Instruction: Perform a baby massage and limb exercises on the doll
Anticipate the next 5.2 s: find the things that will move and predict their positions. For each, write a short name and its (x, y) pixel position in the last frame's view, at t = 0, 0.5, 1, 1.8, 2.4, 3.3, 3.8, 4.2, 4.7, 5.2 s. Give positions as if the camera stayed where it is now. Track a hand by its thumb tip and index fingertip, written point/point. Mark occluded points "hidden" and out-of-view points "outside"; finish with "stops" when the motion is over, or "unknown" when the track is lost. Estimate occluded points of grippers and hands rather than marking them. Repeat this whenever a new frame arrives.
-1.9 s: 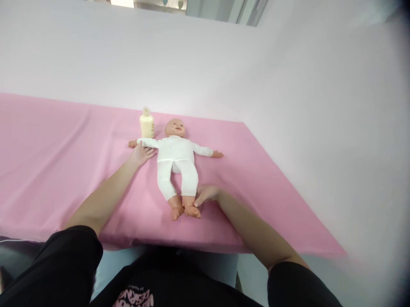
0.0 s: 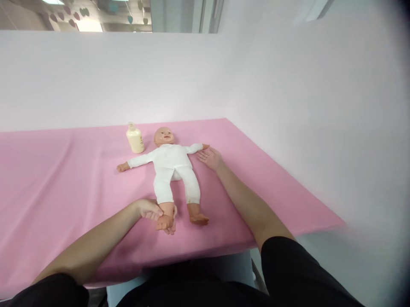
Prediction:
left hand: (160, 216)/(172, 219) (153, 222)/(165, 225) (149, 227)/(166, 227) (155, 173)/(162, 191) (163, 173)/(171, 186) (148, 198)/(159, 207) (161, 175)/(169, 185) (152, 218)/(167, 220) unknown
right hand: (208, 148)/(202, 148) (206, 148)/(198, 148) (204, 148)/(201, 146) (187, 157)/(187, 148) (184, 163)/(179, 156) (200, 149)/(203, 142) (185, 165)/(178, 159) (201, 149)/(208, 140) (207, 148)/(213, 142) (185, 164)/(178, 161)

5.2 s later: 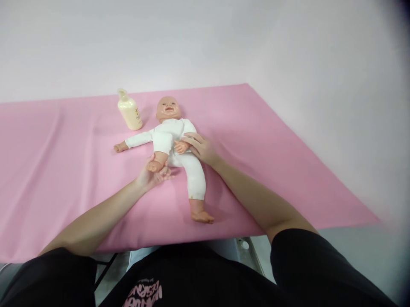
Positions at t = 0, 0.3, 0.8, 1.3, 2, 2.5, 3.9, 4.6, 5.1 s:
left hand: (155, 149)/(163, 165) (158, 151)/(167, 165) (152, 219)/(173, 212) (148, 157)/(156, 174) (154, 175)/(165, 187) (163, 217)/(173, 210) (151, 195)/(162, 186) (146, 223)/(163, 215) (152, 152)/(162, 168)
right hand: (189, 145)/(180, 140) (188, 145)/(179, 141) (220, 123)/(220, 120) (199, 132)/(202, 121) (196, 136)/(198, 124) (218, 125)/(217, 125) (201, 131)/(205, 121) (217, 123)/(218, 123) (194, 141)/(194, 128)

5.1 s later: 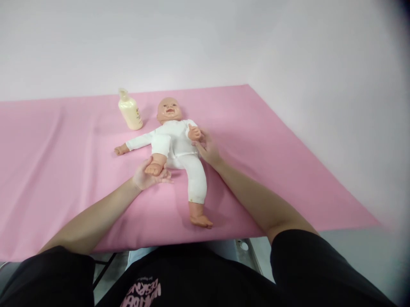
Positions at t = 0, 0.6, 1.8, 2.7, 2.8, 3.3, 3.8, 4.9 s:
right hand: (194, 141)/(194, 128) (190, 145)/(184, 137) (211, 126)/(214, 119) (188, 145)/(183, 136) (191, 140)/(190, 129) (224, 125)/(222, 125) (208, 128)/(212, 120) (206, 129)/(210, 120)

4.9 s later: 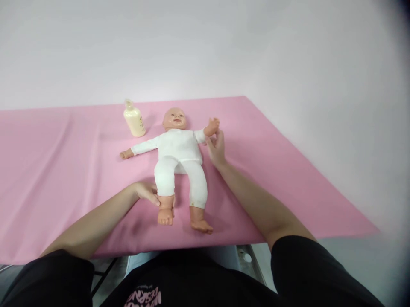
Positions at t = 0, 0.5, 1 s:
left hand: (157, 208)/(171, 206) (164, 194)/(174, 200) (165, 188)/(169, 192)
right hand: (206, 137)/(210, 128) (225, 128)/(226, 127) (222, 128)/(223, 125)

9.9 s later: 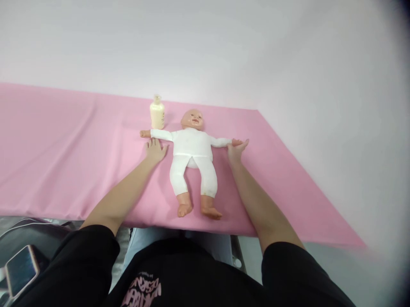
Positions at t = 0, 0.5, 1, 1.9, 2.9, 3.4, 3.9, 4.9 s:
left hand: (165, 145)/(157, 138) (157, 132)/(149, 127) (173, 143)/(172, 141) (177, 146)/(177, 137) (160, 133)/(155, 133) unknown
right hand: (227, 144)/(248, 138) (226, 139)/(243, 126) (169, 147)/(161, 138) (171, 148)/(169, 146) (168, 147)/(162, 133) (175, 157)/(166, 152) (196, 180)/(185, 169) (204, 226)/(195, 210)

